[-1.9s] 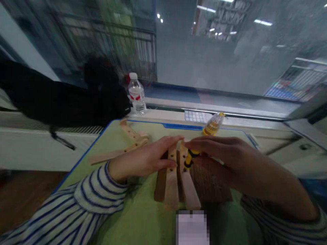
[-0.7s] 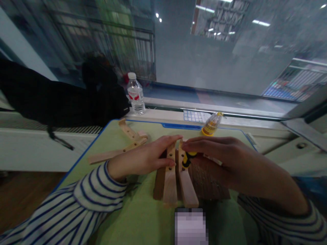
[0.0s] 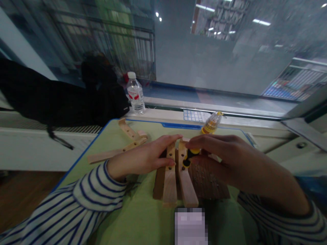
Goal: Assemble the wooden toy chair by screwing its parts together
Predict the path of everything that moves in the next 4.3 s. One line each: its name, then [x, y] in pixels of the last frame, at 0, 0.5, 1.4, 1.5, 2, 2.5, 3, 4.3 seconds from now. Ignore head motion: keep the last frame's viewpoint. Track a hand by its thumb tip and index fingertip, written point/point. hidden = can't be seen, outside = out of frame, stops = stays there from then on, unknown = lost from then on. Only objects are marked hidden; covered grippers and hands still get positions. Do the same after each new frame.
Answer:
left hand: [175, 162]/[183, 138] [175, 162]/[183, 138] [175, 162]/[183, 137] [175, 163]/[183, 137] [176, 163]/[183, 138] [176, 163]/[183, 138] [178, 155]/[181, 151] [191, 169]/[187, 169]
right hand: [195, 160]/[184, 152] [193, 166]/[180, 156] [198, 159]/[186, 155] [197, 160]/[187, 156] [193, 165]/[178, 154] [195, 165]/[177, 158] [198, 159]/[180, 154] [195, 163]/[185, 155]

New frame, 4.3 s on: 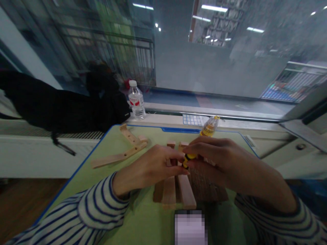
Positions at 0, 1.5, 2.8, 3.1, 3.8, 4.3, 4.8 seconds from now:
left hand: [189, 171]/[185, 172] [189, 171]/[184, 173] [186, 169]/[184, 171] [183, 168]/[184, 174] [187, 170]/[184, 171] stops

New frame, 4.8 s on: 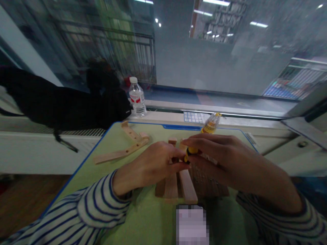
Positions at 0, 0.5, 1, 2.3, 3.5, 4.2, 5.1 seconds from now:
left hand: [189, 166]/[183, 168] [188, 166]/[184, 169] [188, 168]/[186, 168] [188, 166]/[189, 166] [188, 167]/[189, 167] [190, 166]/[184, 167] [192, 166]/[188, 165]
right hand: [191, 161]/[183, 153] [190, 161]/[187, 160] [189, 161]/[188, 159] [188, 158]/[185, 156] [188, 158]/[184, 151] [194, 160]/[181, 152] [191, 159]/[189, 156]

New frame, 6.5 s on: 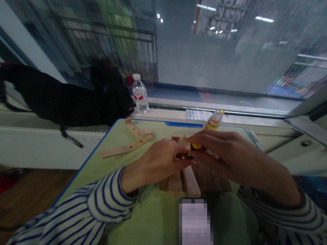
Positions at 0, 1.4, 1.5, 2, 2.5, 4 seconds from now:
right hand: [195, 157]/[186, 147] [199, 158]/[188, 150] [200, 159]/[188, 153] [196, 157]/[188, 150] [196, 158]/[190, 152] [194, 159]/[186, 151]

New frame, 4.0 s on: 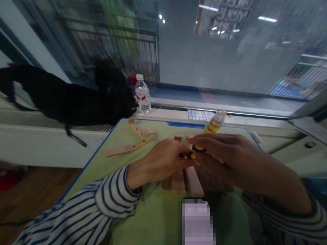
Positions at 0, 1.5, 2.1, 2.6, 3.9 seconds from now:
left hand: [198, 162]/[193, 163] [196, 162]/[193, 164] [190, 163]/[189, 165] [181, 148]/[171, 150] [187, 147]/[185, 143]
right hand: [198, 159]/[190, 150] [201, 157]/[190, 148] [197, 155]/[190, 147] [202, 157]/[185, 143] [197, 155]/[183, 146]

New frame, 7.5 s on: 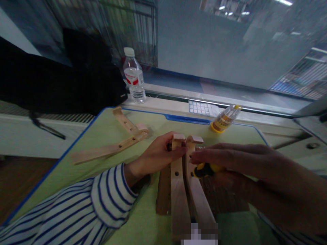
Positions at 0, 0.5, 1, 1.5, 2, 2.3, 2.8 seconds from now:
yellow and black screwdriver: [207, 169] [212, 177] [213, 169] [214, 174] [216, 172] [212, 172] [211, 176]
left hand: [189, 149]/[186, 146] [189, 148]/[185, 146] [189, 147]/[187, 145] [187, 146]/[187, 133] [184, 146]/[187, 134] [184, 146]/[188, 136] [185, 145]/[188, 137]
right hand: [220, 180]/[189, 156] [213, 204]/[196, 175] [209, 186]/[200, 163] [225, 186]/[197, 164] [219, 189]/[207, 169] [222, 187]/[195, 169] [234, 185]/[204, 172]

